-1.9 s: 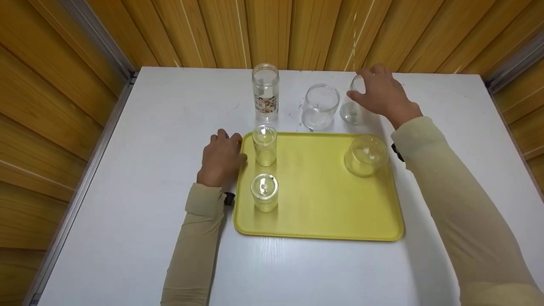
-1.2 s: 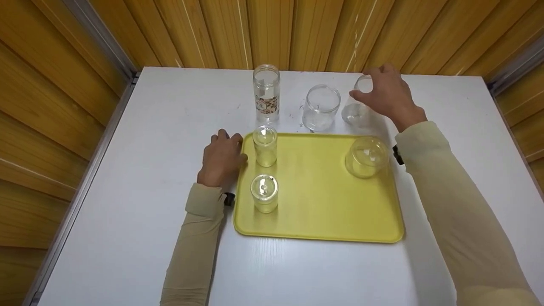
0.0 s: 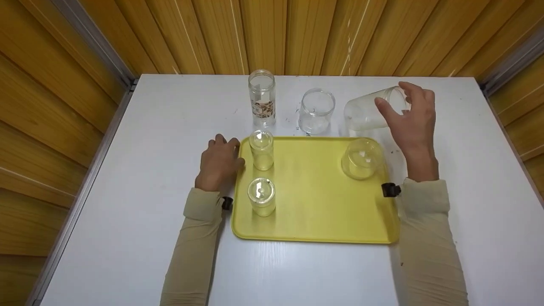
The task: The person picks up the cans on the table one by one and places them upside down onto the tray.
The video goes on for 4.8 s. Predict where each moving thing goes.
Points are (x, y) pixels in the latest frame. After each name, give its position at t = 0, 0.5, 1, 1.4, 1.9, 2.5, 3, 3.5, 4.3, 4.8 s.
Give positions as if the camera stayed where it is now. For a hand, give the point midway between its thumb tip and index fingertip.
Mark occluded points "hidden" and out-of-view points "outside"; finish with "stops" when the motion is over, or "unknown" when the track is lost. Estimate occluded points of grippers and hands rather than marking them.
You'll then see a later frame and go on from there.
large clear plastic jar: (375, 110) (376, 118) (373, 123) (365, 120) (361, 120) (353, 121) (342, 123) (332, 125) (320, 130) (315, 132)
left hand: (243, 155) (243, 154) (243, 154) (242, 154) (240, 148) (235, 120) (254, 112) (274, 119) (294, 130) (293, 129)
right hand: (393, 93) (401, 104) (403, 112) (396, 112) (393, 110) (385, 109) (374, 110) (365, 110) (354, 112) (349, 113)

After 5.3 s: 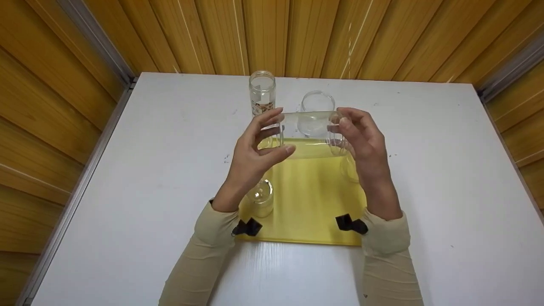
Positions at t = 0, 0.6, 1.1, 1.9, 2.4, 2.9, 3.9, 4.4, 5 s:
large clear plastic jar: (312, 135) (311, 136) (307, 135) (298, 138) (299, 144) (297, 152) (295, 163) (293, 166) (293, 168)
left hand: (291, 130) (291, 132) (289, 131) (291, 135) (296, 140) (302, 148) (308, 159) (309, 164) (309, 166)
right hand: (345, 119) (343, 120) (366, 123) (406, 135) (408, 142) (397, 148) (392, 153) (391, 155) (387, 159)

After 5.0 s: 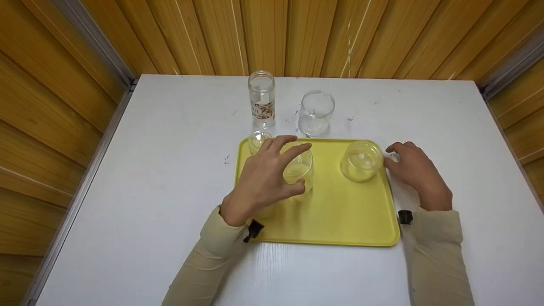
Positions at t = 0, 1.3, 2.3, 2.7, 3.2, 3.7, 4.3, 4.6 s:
large clear plastic jar: (293, 168) (294, 172) (294, 177) (294, 177) (296, 178) (297, 179) (301, 183) (303, 185)
left hand: (309, 166) (310, 169) (310, 174) (310, 176) (311, 177) (312, 178) (317, 183) (320, 187)

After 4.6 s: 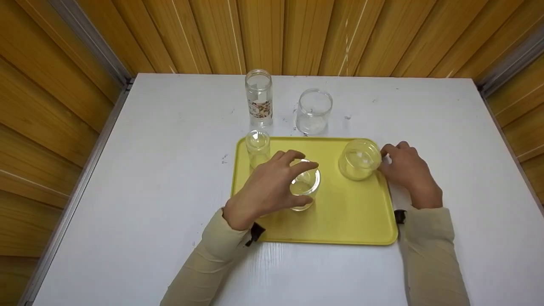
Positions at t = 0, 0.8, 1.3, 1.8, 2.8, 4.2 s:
left hand: (318, 186) (321, 192) (321, 193) (321, 193) (316, 170) (279, 89)

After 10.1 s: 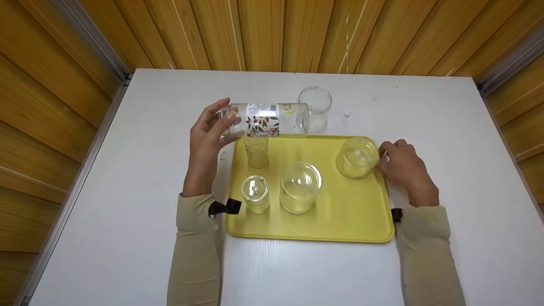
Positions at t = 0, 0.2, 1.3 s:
tall clear jar with floral label: hidden (270, 121) (287, 125)

